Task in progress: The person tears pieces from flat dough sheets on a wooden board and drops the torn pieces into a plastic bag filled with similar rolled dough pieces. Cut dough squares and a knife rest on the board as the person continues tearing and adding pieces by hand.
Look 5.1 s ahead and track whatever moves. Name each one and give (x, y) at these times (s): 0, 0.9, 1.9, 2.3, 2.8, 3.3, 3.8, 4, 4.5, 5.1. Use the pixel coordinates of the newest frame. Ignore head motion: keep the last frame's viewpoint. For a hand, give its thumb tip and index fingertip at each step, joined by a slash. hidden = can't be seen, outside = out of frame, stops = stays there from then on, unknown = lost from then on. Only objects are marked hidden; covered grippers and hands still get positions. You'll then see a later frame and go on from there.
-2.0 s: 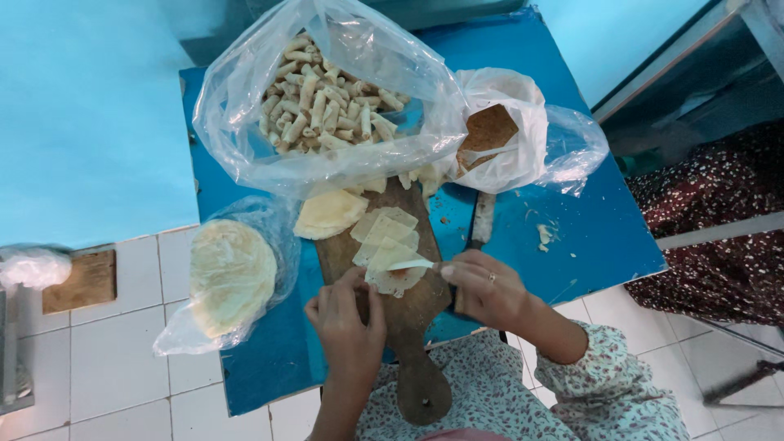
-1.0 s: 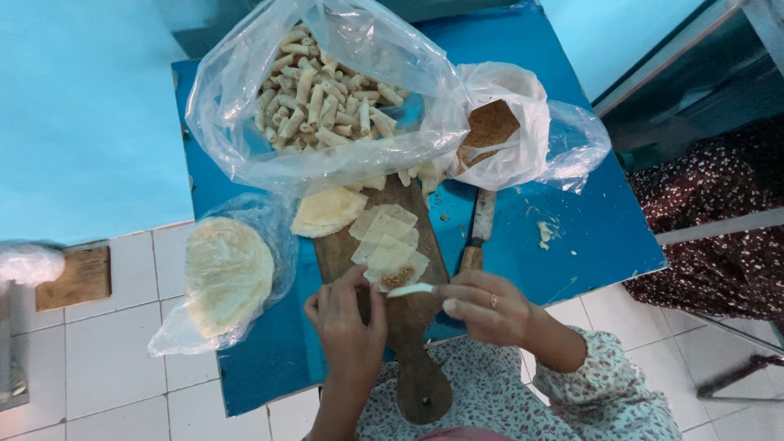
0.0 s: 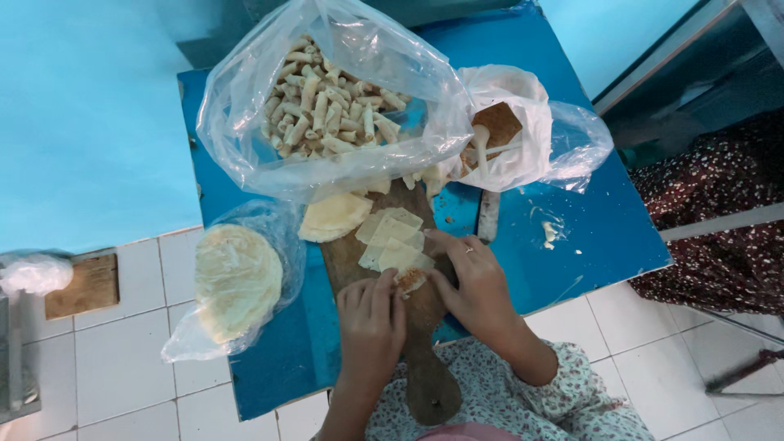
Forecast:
thin dough wrapper: (409, 276) (403, 265) (402, 265) (402, 267) (400, 266) (396, 263) stops
right hand: (429, 272)/(429, 232) (420, 278)/(425, 255) (415, 288)/(417, 266) (426, 286)/(413, 258) (414, 276)/(415, 221) (407, 282)/(390, 251) (413, 277)/(399, 226) (414, 276)/(395, 231) (416, 286)/(396, 265) (413, 279)/(401, 247)

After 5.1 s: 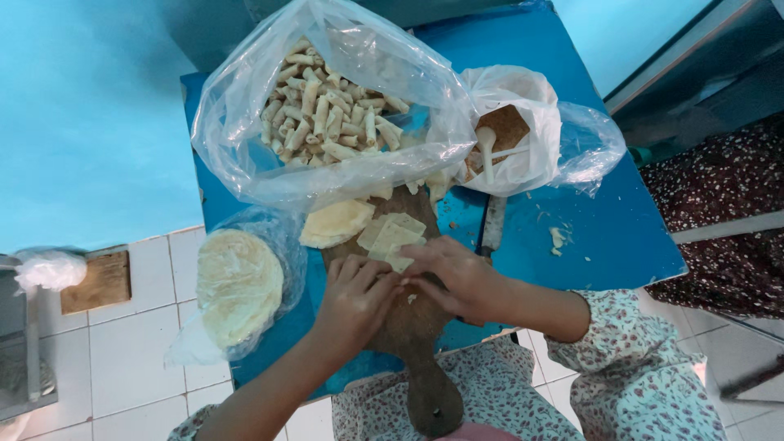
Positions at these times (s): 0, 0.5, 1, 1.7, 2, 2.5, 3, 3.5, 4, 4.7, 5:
thin dough wrapper: (399, 265) (397, 262) (398, 261) (397, 258) (397, 258) (390, 256) (385, 253) (388, 250) (382, 246) (396, 240) (396, 232)
left hand: (397, 292)/(398, 276) (396, 285)/(398, 273) (390, 283)/(395, 266) (393, 278)/(394, 267) (390, 278)/(392, 268) (384, 274)/(389, 263) (384, 269)/(385, 256) (386, 266)/(385, 255) (377, 260)/(375, 245) (378, 269)/(394, 244) (379, 259)/(396, 240)
right hand: (416, 284)/(404, 253) (414, 289)/(405, 264) (418, 272)/(399, 239) (415, 272)/(399, 249) (414, 274)/(400, 255) (413, 274)/(395, 252) (411, 274)/(394, 252) (415, 271)/(396, 252) (418, 266)/(388, 240) (410, 244)/(406, 190) (438, 218)/(444, 178)

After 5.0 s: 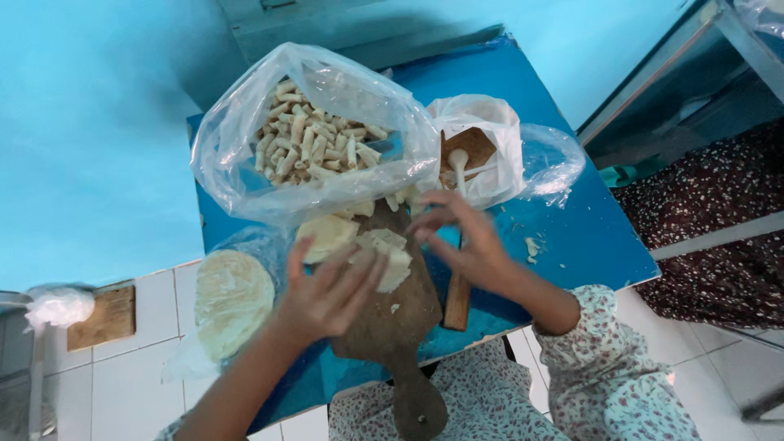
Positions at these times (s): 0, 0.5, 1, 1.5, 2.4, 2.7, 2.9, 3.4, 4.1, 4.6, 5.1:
white plastic spoon: (458, 167) (460, 162) (463, 157) (480, 155) (400, 251) (391, 254) (386, 255) (389, 259) (393, 253) (380, 279) (446, 155)
left hand: (364, 274)/(379, 255) (342, 212)/(332, 177) (380, 292)/(362, 280) (374, 287)/(358, 274) (368, 291)/(362, 286) (367, 285)/(354, 275) (358, 281)/(347, 265) (354, 281)/(348, 264) (358, 285)/(350, 263) (357, 288)/(351, 268) (370, 295)/(368, 274)
right hand: (420, 235)/(421, 197) (466, 182)/(452, 147) (474, 153)/(488, 133) (521, 138)/(543, 117) (430, 236)/(429, 211) (429, 243)/(429, 222) (427, 251)/(427, 233) (430, 256)/(429, 245) (434, 266)/(432, 258) (427, 325)/(428, 320) (470, 205)/(483, 177)

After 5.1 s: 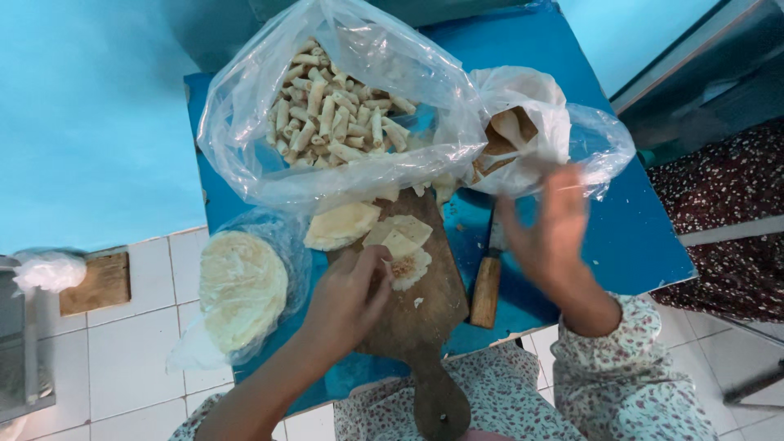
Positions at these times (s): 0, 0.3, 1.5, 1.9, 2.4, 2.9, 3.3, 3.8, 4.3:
left hand: (386, 281)/(385, 260) (389, 278)/(388, 259) (404, 276)/(401, 259) (404, 280)/(400, 259) (404, 279)/(398, 269) (403, 279)/(399, 271) (404, 280)/(400, 262) (400, 287)/(403, 273) (400, 285)/(402, 272)
right hand: (502, 190)/(523, 161) (425, 267)/(428, 244) (423, 267)/(431, 225) (422, 274)/(436, 222) (427, 266)/(434, 223) (427, 267)/(429, 224) (421, 282)/(419, 259) (425, 292)/(419, 267) (421, 287)/(420, 262)

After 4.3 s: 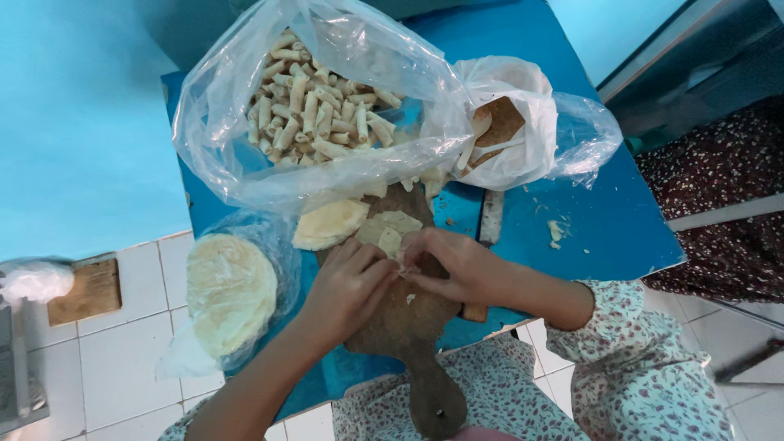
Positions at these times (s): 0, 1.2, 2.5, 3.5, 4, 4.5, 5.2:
thin dough wrapper: (394, 251) (397, 249) (387, 245) (385, 244) (377, 234) (385, 244) hidden
left hand: (392, 282)/(393, 268) (388, 271)/(392, 258) (381, 260)/(382, 249) (381, 260)/(381, 246) (373, 250)/(369, 224) (377, 259)/(385, 232) (301, 153)/(309, 134)
right hand: (413, 282)/(411, 257) (411, 274)/(404, 256) (414, 272)/(392, 249) (409, 271)/(392, 251) (410, 253)/(388, 231) (403, 242)/(401, 196) (482, 170)/(500, 131)

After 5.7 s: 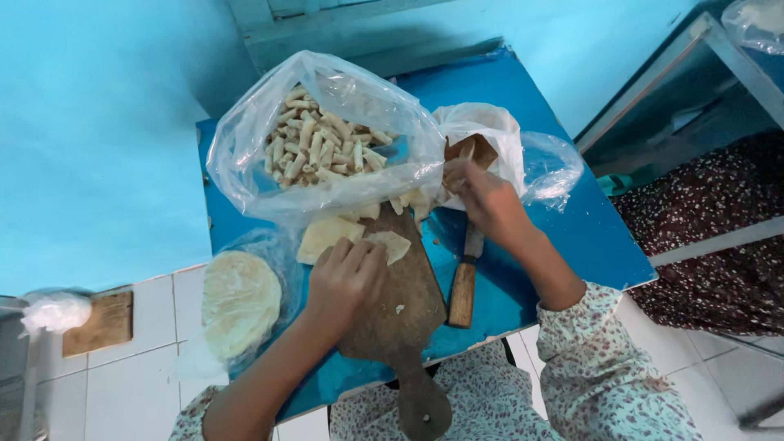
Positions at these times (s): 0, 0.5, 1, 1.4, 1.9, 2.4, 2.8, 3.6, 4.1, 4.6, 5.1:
white plastic spoon: (467, 153) (466, 157) (466, 160) (468, 160) (443, 211) (402, 242) (395, 251) (467, 166) (465, 185) stops
left hand: (381, 260)/(381, 244) (359, 266)/(352, 261) (368, 269)/(353, 257) (361, 262)/(352, 252) (358, 256)/(355, 248) (359, 262)/(354, 236) (358, 262)/(359, 236) (370, 265)/(371, 240) (379, 265)/(381, 243) (380, 262)/(374, 244) (380, 273)/(384, 260)
right hand: (455, 188)/(455, 173) (472, 170)/(476, 146) (490, 162)/(506, 137) (496, 157)/(513, 134) (494, 192)/(503, 154) (438, 244)/(440, 216) (439, 261)/(432, 248) (454, 215)/(468, 181) (406, 253)/(405, 219) (404, 259)/(406, 219) (394, 269)/(398, 228)

